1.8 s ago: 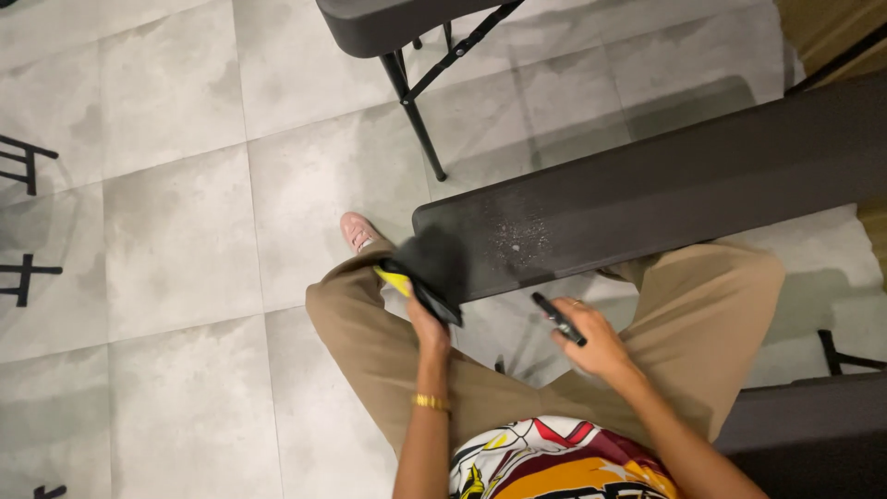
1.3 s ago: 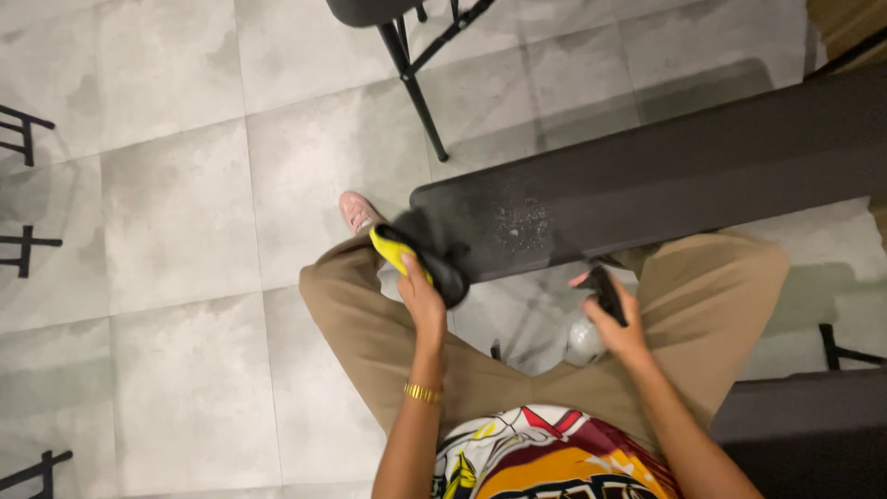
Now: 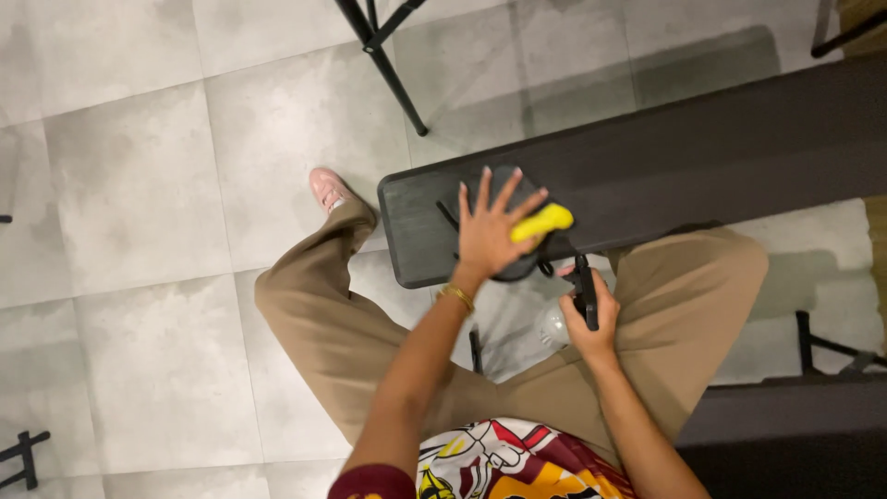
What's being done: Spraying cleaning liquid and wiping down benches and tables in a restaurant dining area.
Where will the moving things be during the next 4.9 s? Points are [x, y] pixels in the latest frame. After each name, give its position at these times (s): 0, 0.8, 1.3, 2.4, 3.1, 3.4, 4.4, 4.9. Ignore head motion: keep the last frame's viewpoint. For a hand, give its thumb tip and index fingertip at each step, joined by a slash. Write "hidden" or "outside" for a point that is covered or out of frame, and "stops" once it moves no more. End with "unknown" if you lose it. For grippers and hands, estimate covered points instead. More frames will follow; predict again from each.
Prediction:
yellow and grey cleaning cloth: [513, 225] [402, 173] [398, 239] [475, 243] [539, 233] [543, 236] [556, 224] [588, 200]
spray bottle with black trigger: [568, 312] [571, 300] [571, 299] [577, 288] [579, 290] [583, 296] stops
left hand: [542, 235]/[547, 193] [405, 154]/[386, 157] [382, 223]/[392, 240] [483, 261]/[521, 262] [541, 257]/[581, 249] [558, 259]/[574, 256] [566, 253]/[586, 197] [604, 191]/[616, 156]
right hand: [566, 294]/[567, 277] [579, 264]/[579, 258] [584, 260]/[581, 255] [585, 252]/[586, 243] [595, 253]/[596, 245] [594, 261]/[600, 248] [596, 260]/[599, 248] [589, 272]/[593, 264]

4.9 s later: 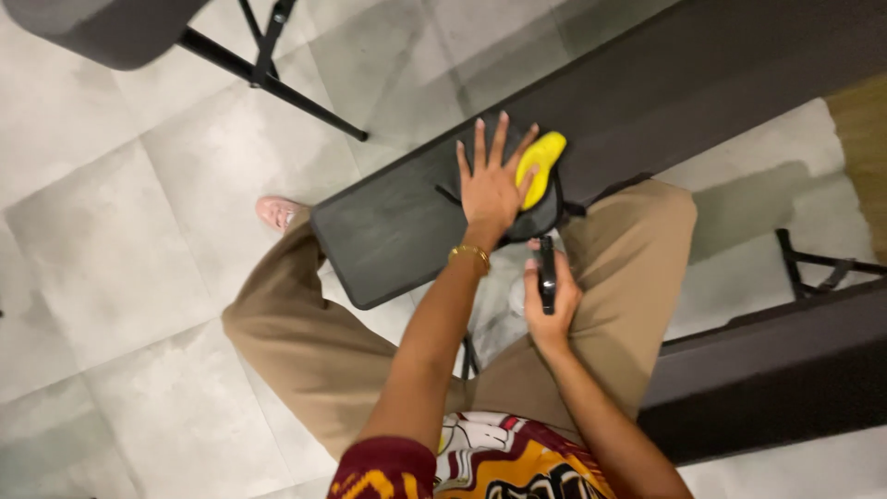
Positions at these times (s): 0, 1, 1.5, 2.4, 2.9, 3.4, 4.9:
yellow and grey cleaning cloth: [521, 180] [330, 240] [350, 286] [495, 253] [497, 260] [545, 140] [530, 141]
spray bottle with black trigger: [534, 288] [525, 309] [522, 319] [558, 342] [576, 349] [568, 328] [552, 313]
left hand: [534, 167]/[536, 129] [312, 229]/[296, 236] [327, 288]/[335, 297] [520, 259]/[506, 251] [493, 291]/[488, 243] [565, 162]/[538, 121] [551, 176]/[543, 121]
right hand: [532, 256]/[534, 246] [516, 284]/[516, 271] [515, 289]/[515, 273] [574, 297]/[580, 288] [595, 316]/[599, 302] [580, 297]/[585, 288] [558, 284]/[563, 270]

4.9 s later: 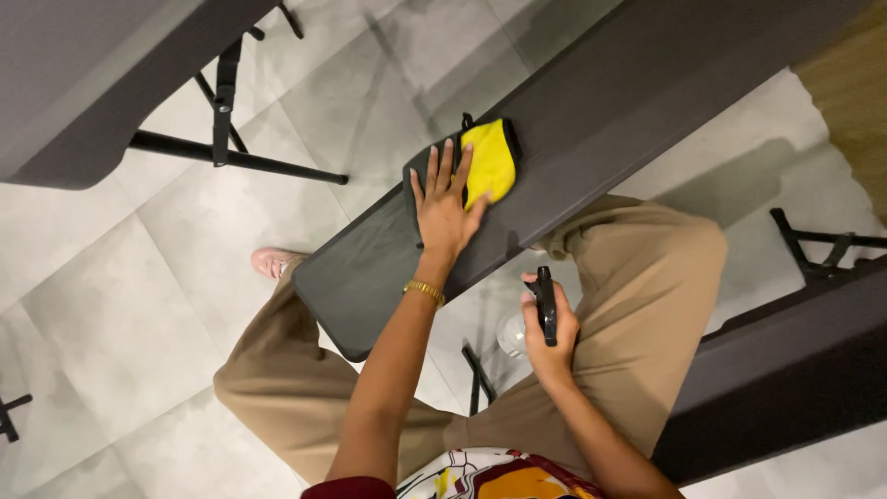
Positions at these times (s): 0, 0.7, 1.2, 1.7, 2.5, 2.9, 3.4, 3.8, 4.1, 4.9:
yellow and grey cleaning cloth: [464, 169] [490, 160] [506, 105] [373, 219] [313, 314] [330, 353] [336, 285] [321, 246] [323, 239] [378, 270]
spray bottle with black trigger: [527, 326] [521, 323] [528, 319] [534, 323] [533, 278] [551, 230] [543, 150] [524, 121] [529, 120] [529, 312]
dark folding bench: [575, 139] [575, 139] [575, 139] [575, 139] [575, 139] [555, 137] [512, 100] [475, 78] [476, 75] outside
left hand: [493, 196]/[470, 149] [502, 181]/[504, 143] [507, 125]/[492, 119] [377, 230]/[362, 222] [317, 313]/[322, 316] [332, 349]/[341, 351] [332, 283]/[336, 290] [321, 237]/[318, 245] [324, 234]/[320, 240] [359, 266]/[380, 260]
right hand: [525, 296]/[525, 281] [518, 292]/[518, 280] [528, 294]/[526, 276] [534, 292]/[532, 278] [558, 235]/[574, 232] [560, 182]/[571, 174] [525, 142]/[544, 123] [508, 126]/[525, 81] [506, 128]/[528, 89] [543, 293]/[548, 271]

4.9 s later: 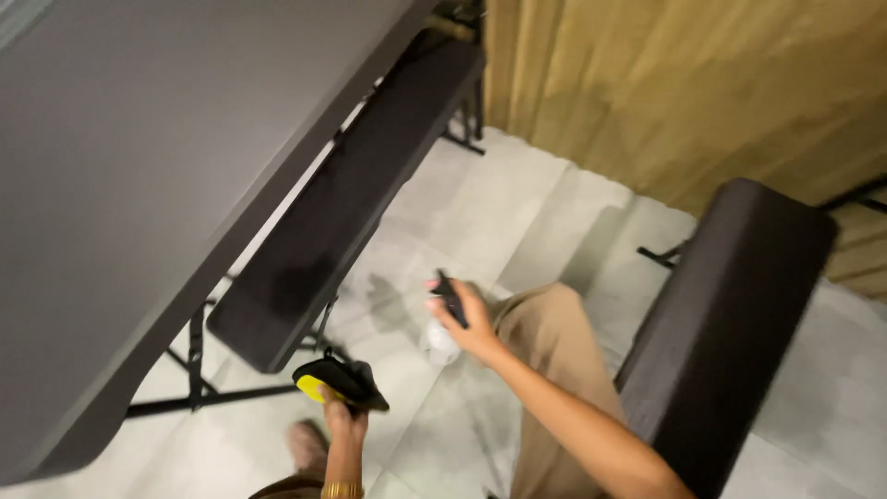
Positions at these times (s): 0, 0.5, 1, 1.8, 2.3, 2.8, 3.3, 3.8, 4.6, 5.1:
yellow and grey cleaning cloth: [337, 383] [432, 345] [609, 330] hidden hidden hidden outside outside outside hidden
spray bottle with black trigger: [443, 328] [727, 375] [841, 447] hidden hidden hidden outside hidden hidden hidden
left hand: [316, 386]/[336, 374] [423, 346]/[435, 330] [596, 325]/[596, 325] outside unknown
right hand: [435, 304]/[433, 287] [745, 346]/[748, 332] [869, 418]/[871, 395] unknown

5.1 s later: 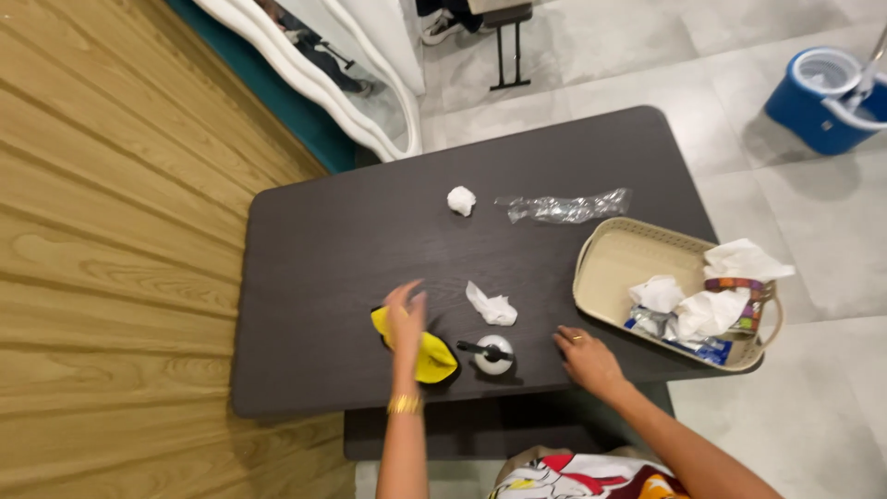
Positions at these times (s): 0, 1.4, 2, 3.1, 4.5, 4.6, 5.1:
long crumpled white tissue: [491, 305] [463, 241] [527, 254] [636, 321] stops
white tissue ball: [460, 201] [442, 221] [528, 225] [590, 292] stops
clear plastic wrapper: [565, 208] [565, 208] [565, 208] [527, 171] [640, 267] stops
beige plastic basket: [671, 294] [671, 294] [671, 294] [671, 294] [671, 294] [645, 283] [623, 297]
left hand: [423, 298]/[419, 284] [452, 243]/[452, 246] [520, 245]/[517, 240] [510, 212]/[511, 212] [485, 339]/[492, 324] [498, 340]/[508, 327] [624, 381]/[613, 368]
right hand: [568, 365]/[554, 338] [567, 371]/[546, 338] [566, 367]/[549, 340] [559, 376]/[540, 347] [718, 361]/[742, 347] [713, 339]/[746, 337] [701, 364]/[708, 347]

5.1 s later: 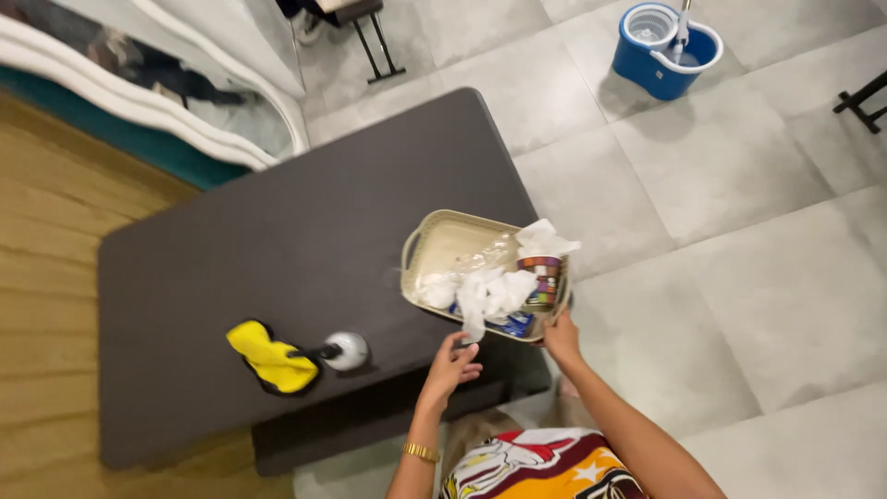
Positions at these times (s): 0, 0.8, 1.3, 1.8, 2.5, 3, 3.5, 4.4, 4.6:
long crumpled white tissue: [473, 308] [497, 349] outside stops
beige plastic basket: [485, 276] [497, 342] [464, 405] outside outside outside outside stops
left hand: [475, 351]/[471, 341] [508, 385]/[512, 381] [433, 487]/[412, 471] outside outside outside outside outside outside
right hand: [549, 323]/[557, 307] [590, 362]/[586, 352] [560, 378]/[554, 369] outside outside outside outside outside outside

